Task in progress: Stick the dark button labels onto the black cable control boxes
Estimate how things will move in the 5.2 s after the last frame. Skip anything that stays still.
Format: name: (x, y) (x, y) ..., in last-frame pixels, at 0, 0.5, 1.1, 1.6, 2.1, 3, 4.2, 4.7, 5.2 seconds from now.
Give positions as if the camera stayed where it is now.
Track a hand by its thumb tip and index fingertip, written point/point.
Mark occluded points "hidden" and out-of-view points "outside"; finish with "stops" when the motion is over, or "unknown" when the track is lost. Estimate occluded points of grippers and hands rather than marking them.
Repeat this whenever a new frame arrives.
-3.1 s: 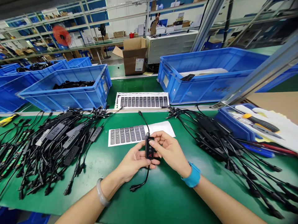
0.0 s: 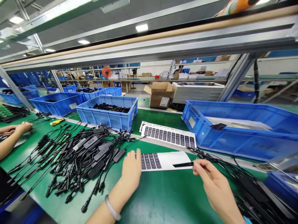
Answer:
black cable control box: (119, 155) (124, 153) (153, 163) (175, 188) (177, 190) (178, 190) (178, 191) (174, 195) (254, 191)
dark button label: (183, 165) (179, 173) (185, 174) (180, 188) (181, 189) (181, 190) (180, 189) (176, 193) hidden
left hand: (135, 162)/(137, 152) (124, 154)/(122, 153) (165, 173)/(160, 165) (188, 210)/(183, 188) (189, 209)/(185, 188) (188, 210)/(185, 189) (192, 209)/(188, 204) (184, 193)/(182, 203) (168, 184)/(166, 180)
right hand: (193, 165)/(192, 165) (191, 172)/(189, 173) (194, 172)/(192, 170) (180, 178)/(179, 177) (181, 180)/(180, 179) (180, 182)/(179, 179) (174, 185)/(171, 175) (174, 186)/(168, 170) (243, 172)/(241, 166)

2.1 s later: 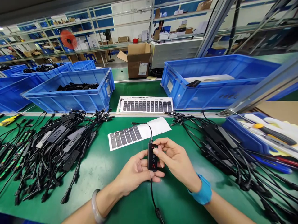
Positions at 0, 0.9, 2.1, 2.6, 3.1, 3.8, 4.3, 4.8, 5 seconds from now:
black cable control box: (152, 156) (152, 156) (153, 156) (150, 160) (213, 137) hidden hidden hidden hidden
black cable control box: hidden hidden hidden hidden hidden hidden (59, 150) (112, 139) (134, 135)
dark button label: (137, 133) (137, 133) (137, 133) (137, 133) (137, 133) (136, 135) (156, 139) (155, 139) (160, 140)
left hand: (160, 173)/(158, 153) (159, 173)/(159, 153) (163, 171)/(161, 164) (157, 159)/(157, 164) (144, 153)/(143, 149) (131, 150)/(132, 143) (73, 147)/(67, 146) unknown
right hand: (154, 149)/(153, 146) (153, 150)/(153, 146) (148, 154)/(146, 144) (149, 153)/(145, 140) (207, 123)/(206, 118) (138, 127)/(138, 129) (164, 136)/(165, 134) (162, 137)/(163, 135) (167, 135)/(167, 133)

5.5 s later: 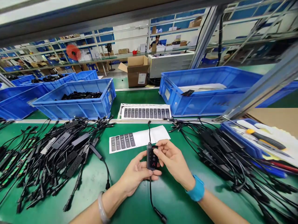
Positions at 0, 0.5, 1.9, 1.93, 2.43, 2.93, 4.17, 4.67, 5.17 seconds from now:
dark button label: (132, 140) (132, 140) (132, 140) (132, 140) (132, 140) (132, 140) hidden hidden (159, 152)
left hand: (158, 174)/(153, 153) (158, 173)/(153, 155) (160, 171)/(154, 156) (160, 171)/(154, 156) (160, 171)/(153, 156) (163, 178)/(159, 159) unknown
right hand: (154, 149)/(156, 147) (152, 151)/(154, 150) (151, 153)/(153, 151) (151, 153)/(153, 151) (151, 152)/(154, 151) (147, 169)/(146, 143) unknown

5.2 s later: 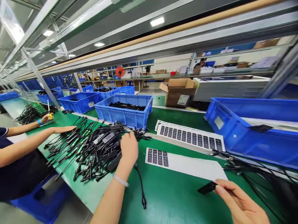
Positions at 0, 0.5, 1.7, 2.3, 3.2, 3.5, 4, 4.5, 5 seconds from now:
black cable control box: (131, 151) (143, 146) (197, 192) (200, 198) stops
dark button label: (207, 188) (210, 186) (210, 194) (209, 196) stops
left hand: (136, 144)/(133, 137) (147, 146)/(144, 144) (215, 213)/(207, 191) (216, 216)/(211, 196) (218, 218)/(211, 197) (217, 216)/(212, 197) (217, 217)/(213, 197) (216, 216)/(213, 197) (215, 216)/(211, 198)
right hand: (216, 185)/(216, 182) (215, 184)/(214, 183) (208, 188)/(211, 188) (207, 189)/(209, 190) stops

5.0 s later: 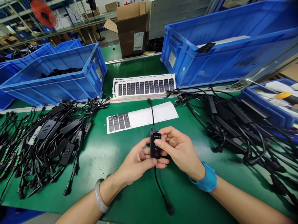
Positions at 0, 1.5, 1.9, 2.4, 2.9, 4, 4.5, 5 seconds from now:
black cable control box: (154, 144) (153, 144) (154, 142) (150, 145) (203, 113) hidden hidden hidden
dark button label: (157, 146) (154, 145) (154, 142) (150, 143) hidden hidden hidden hidden
black cable control box: hidden hidden hidden hidden hidden (48, 132) (133, 133) (149, 143)
dark button label: (127, 121) (127, 121) (127, 121) (127, 121) (127, 121) hidden hidden (161, 137)
left hand: (162, 159)/(161, 141) (163, 155)/(159, 140) (170, 165)/(163, 149) (150, 146)/(156, 140) (140, 147)/(143, 135) (60, 132)/(61, 125) (137, 136)/(139, 131) (159, 160)/(154, 137)
right hand: (155, 139)/(158, 138) (153, 138)/(161, 128) (147, 151)/(147, 131) (150, 139)/(146, 124) (198, 104)/(199, 96) unknown

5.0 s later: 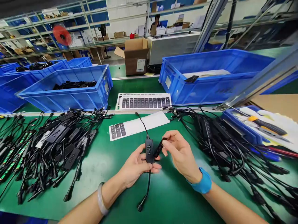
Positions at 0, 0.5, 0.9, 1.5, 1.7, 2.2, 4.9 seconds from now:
dark button label: (160, 147) (155, 155) (155, 155) (155, 156) (154, 155) (153, 154) hidden
left hand: (158, 166)/(154, 147) (161, 168)/(158, 149) (161, 166)/(159, 148) (161, 165)/(159, 149) (161, 164)/(159, 148) (161, 163)/(158, 149) (116, 159)/(120, 145)
right hand: (164, 140)/(164, 140) (153, 146)/(155, 146) (153, 146)/(155, 146) (153, 147)/(154, 146) (152, 146)/(153, 145) (152, 145)/(153, 138) (123, 145)/(123, 142)

